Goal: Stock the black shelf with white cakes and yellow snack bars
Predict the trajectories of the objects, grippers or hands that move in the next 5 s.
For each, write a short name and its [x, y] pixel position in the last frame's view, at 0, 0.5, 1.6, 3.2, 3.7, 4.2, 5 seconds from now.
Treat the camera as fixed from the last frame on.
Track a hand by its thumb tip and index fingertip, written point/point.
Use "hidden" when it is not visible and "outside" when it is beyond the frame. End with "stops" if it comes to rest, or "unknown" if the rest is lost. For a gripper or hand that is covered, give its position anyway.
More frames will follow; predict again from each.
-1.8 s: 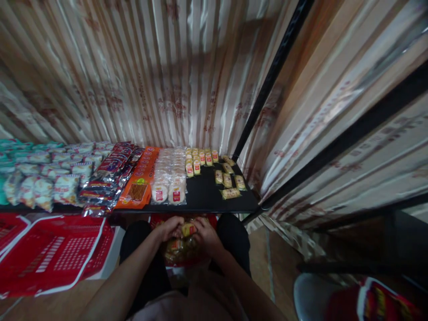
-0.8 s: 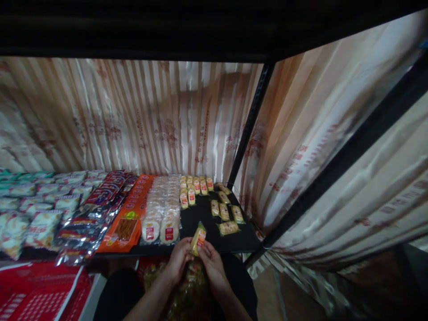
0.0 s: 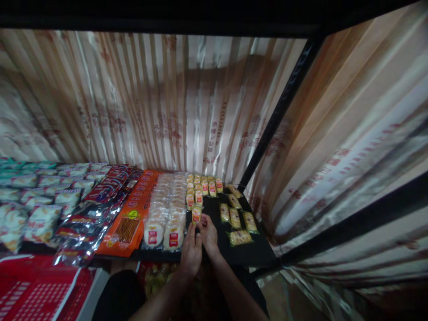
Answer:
yellow snack bar with red label: [197, 215] [192, 209] stops
left hand: [197, 235]/[196, 225] [196, 223]/[193, 215] [195, 223]/[192, 215] [165, 271]/[167, 270] unknown
right hand: [198, 222]/[197, 217] [195, 216]/[194, 209] [196, 218]/[196, 208] unknown

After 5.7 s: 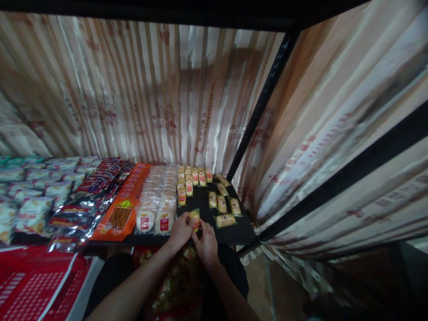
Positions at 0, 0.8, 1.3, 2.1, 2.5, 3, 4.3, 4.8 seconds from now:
yellow snack bar with red label: [195, 218] [194, 198] [191, 194] stops
left hand: [192, 220]/[193, 223] [189, 208]/[186, 201] [189, 208]/[187, 200] [189, 208]/[189, 200] [190, 208]/[188, 202] [191, 220]/[194, 215] [163, 258]/[169, 255] [164, 260]/[169, 258]
right hand: [194, 231]/[197, 220] [193, 203]/[197, 198] [191, 199]/[193, 196] [191, 199]/[192, 193] [191, 199]/[194, 194] [196, 210]/[196, 204] unknown

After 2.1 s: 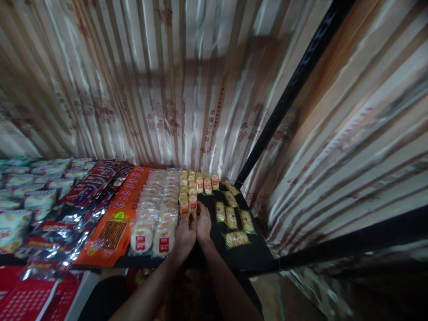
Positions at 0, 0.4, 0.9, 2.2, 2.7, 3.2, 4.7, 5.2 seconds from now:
yellow snack bar with red label: hidden hidden hidden hidden hidden hidden [193, 250] [188, 225]
left hand: [193, 223]/[192, 212] [193, 223]/[192, 214] [195, 240]/[199, 232] [162, 279]/[169, 274] [163, 281]/[169, 279] unknown
right hand: [195, 211]/[196, 203] [195, 211]/[198, 204] [201, 226]/[200, 217] unknown

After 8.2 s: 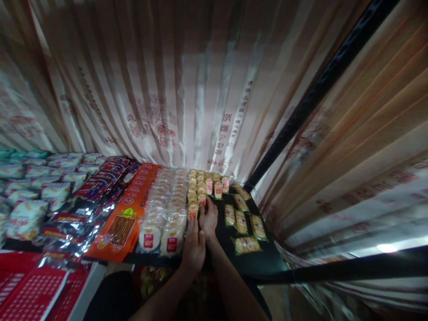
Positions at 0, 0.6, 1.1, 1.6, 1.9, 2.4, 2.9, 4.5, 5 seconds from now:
left hand: [200, 232]/[198, 219] [200, 232]/[199, 220] [198, 232]/[196, 220] [198, 232]/[197, 220] [198, 231]/[196, 220] [197, 231]/[196, 220] [198, 232]/[198, 221] [162, 295]/[167, 278] [164, 312]/[168, 289]
right hand: [203, 205]/[205, 197] [203, 202]/[205, 195] [202, 195]/[202, 188] [205, 189]/[202, 184] [204, 186]/[200, 181] [206, 186]/[203, 180] [212, 202]/[210, 195] unknown

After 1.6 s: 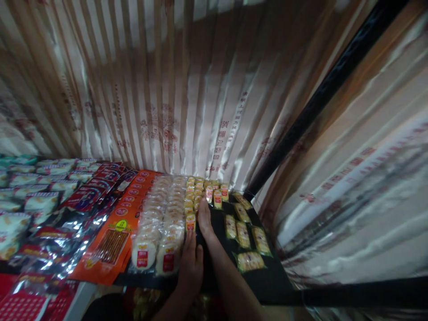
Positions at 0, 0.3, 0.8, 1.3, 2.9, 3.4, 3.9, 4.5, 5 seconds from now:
yellow snack bar with red label: hidden hidden hidden hidden hidden outside outside [201, 274] [203, 243]
left hand: [197, 247]/[196, 233] [197, 247]/[195, 233] [196, 246]/[195, 233] [198, 247]/[197, 234] outside/[162, 300] outside/[163, 315] outside [201, 294]/[196, 296] [200, 268]/[197, 249]
right hand: [204, 199]/[201, 192] [203, 195]/[199, 190] [205, 195]/[202, 189] [213, 214]/[210, 205] unknown

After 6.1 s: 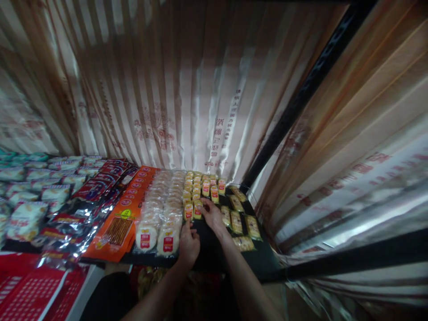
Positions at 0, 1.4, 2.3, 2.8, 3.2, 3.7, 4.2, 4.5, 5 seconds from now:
yellow snack bar with red label: hidden hidden hidden hidden hidden [184, 300] [183, 304] [190, 281] [197, 246]
left hand: [194, 234]/[192, 219] [194, 235]/[193, 220] [177, 307]/[185, 294] outside/[184, 311] unknown
right hand: [200, 206]/[200, 200] [197, 213]/[200, 204] [182, 285]/[178, 277] outside outside unknown

